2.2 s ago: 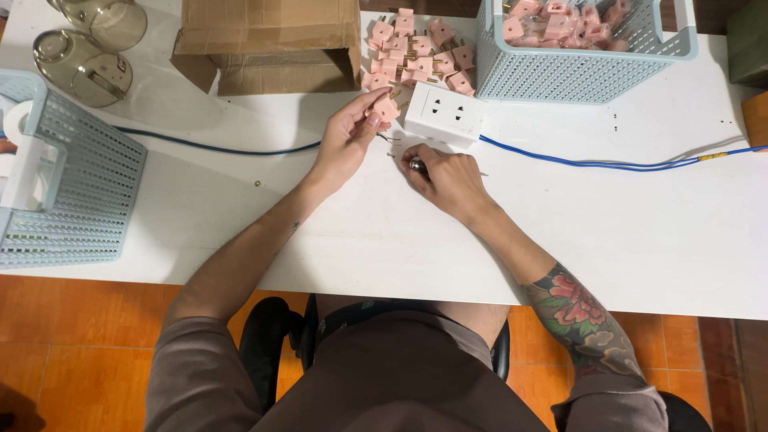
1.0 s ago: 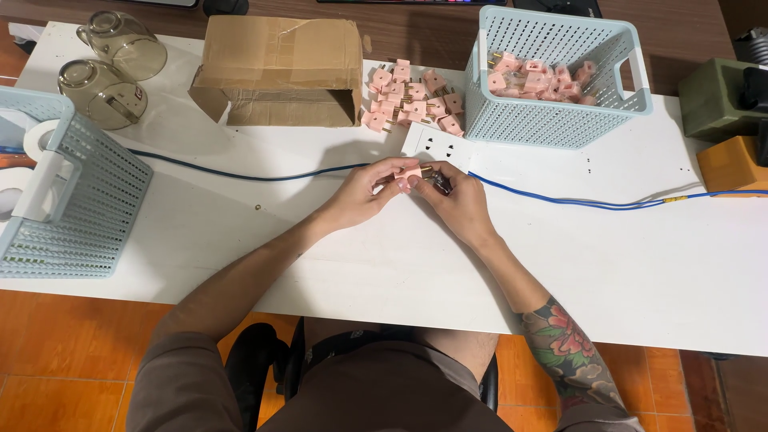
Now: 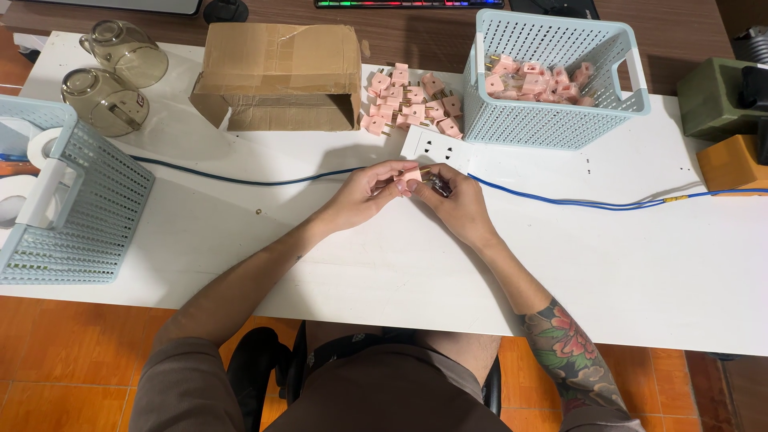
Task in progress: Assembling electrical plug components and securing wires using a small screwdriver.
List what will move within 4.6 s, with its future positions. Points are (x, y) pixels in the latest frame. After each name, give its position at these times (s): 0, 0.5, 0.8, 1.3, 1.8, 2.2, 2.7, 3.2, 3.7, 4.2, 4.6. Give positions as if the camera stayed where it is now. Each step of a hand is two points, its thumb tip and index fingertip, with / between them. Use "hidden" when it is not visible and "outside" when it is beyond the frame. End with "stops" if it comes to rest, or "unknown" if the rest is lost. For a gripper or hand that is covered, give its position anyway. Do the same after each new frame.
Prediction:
pink electrical plug: (409, 179) (408, 175) (402, 162) (384, 137) (392, 148) (394, 151) (408, 171) (407, 170) (407, 172) (408, 172) (395, 148)
small clear-handled screwdriver: (439, 185) (443, 178) (457, 175) (402, 197) (400, 193) (402, 194) (428, 180) (424, 182) (426, 181) (430, 179) (469, 163)
left hand: (402, 184)/(414, 166) (405, 182)/(412, 166) (397, 170)/(400, 156) (377, 145)/(375, 131) (385, 151)/(390, 148) (389, 154)/(393, 150) (403, 174)/(412, 169) (403, 175)/(412, 169) (404, 176)/(413, 171) (404, 179)/(411, 172) (389, 154)/(393, 146)
right hand: (410, 184)/(419, 178) (415, 170)/(415, 175) (436, 157)/(425, 160) (390, 192)/(388, 187) (388, 196)/(392, 189) (394, 196)/(395, 190) (412, 179)/(413, 173) (414, 181)/(413, 175) (416, 180)/(414, 176) (417, 178)/(417, 172) (455, 164)/(452, 152)

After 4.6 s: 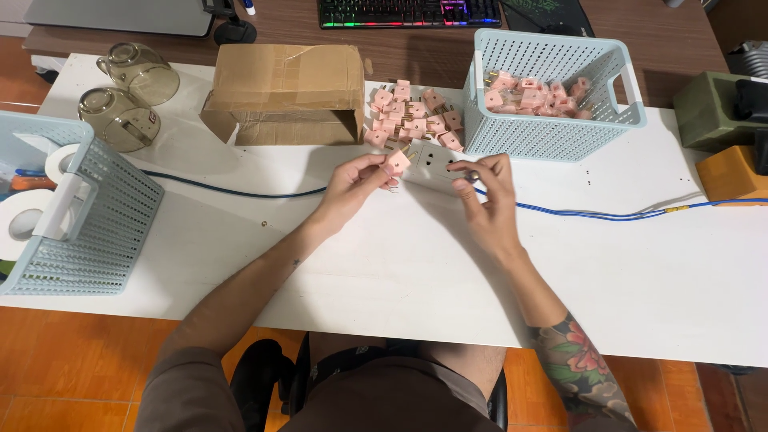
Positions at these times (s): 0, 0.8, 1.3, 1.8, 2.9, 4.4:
small clear-handled screwdriver: (470, 176) (433, 182) (432, 186) (434, 176) (438, 194) (438, 192)
left hand: (392, 168)/(396, 160) (383, 160)/(386, 155) (386, 162)/(391, 157) (388, 166)/(386, 155) (397, 185)/(397, 172) (396, 188)/(395, 179)
right hand: (457, 177)/(453, 165) (433, 187)/(436, 177) (429, 190)/(433, 182) (437, 182)/(438, 175) (433, 199)/(439, 193) (435, 197)/(439, 189)

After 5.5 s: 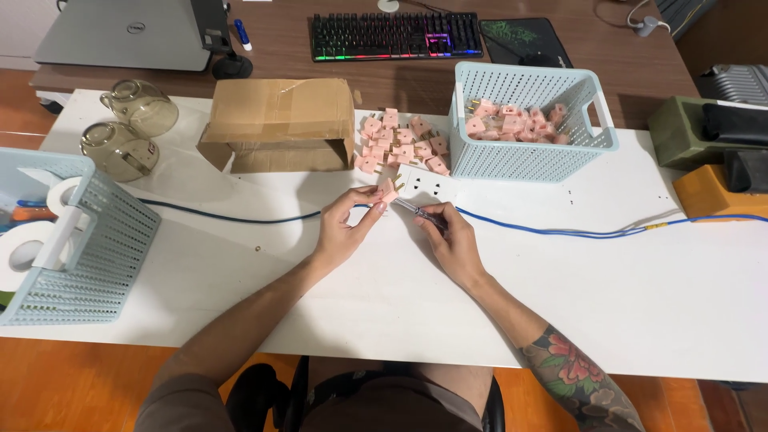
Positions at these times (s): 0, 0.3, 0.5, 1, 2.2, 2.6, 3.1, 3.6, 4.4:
right hand: (419, 219)/(424, 213) (421, 215)/(421, 211) (422, 219)/(427, 214) (425, 216)/(415, 229) (425, 223)/(427, 217) (429, 225)/(424, 225) (424, 228)/(423, 223) (422, 215)/(420, 217) (425, 227)/(427, 218)

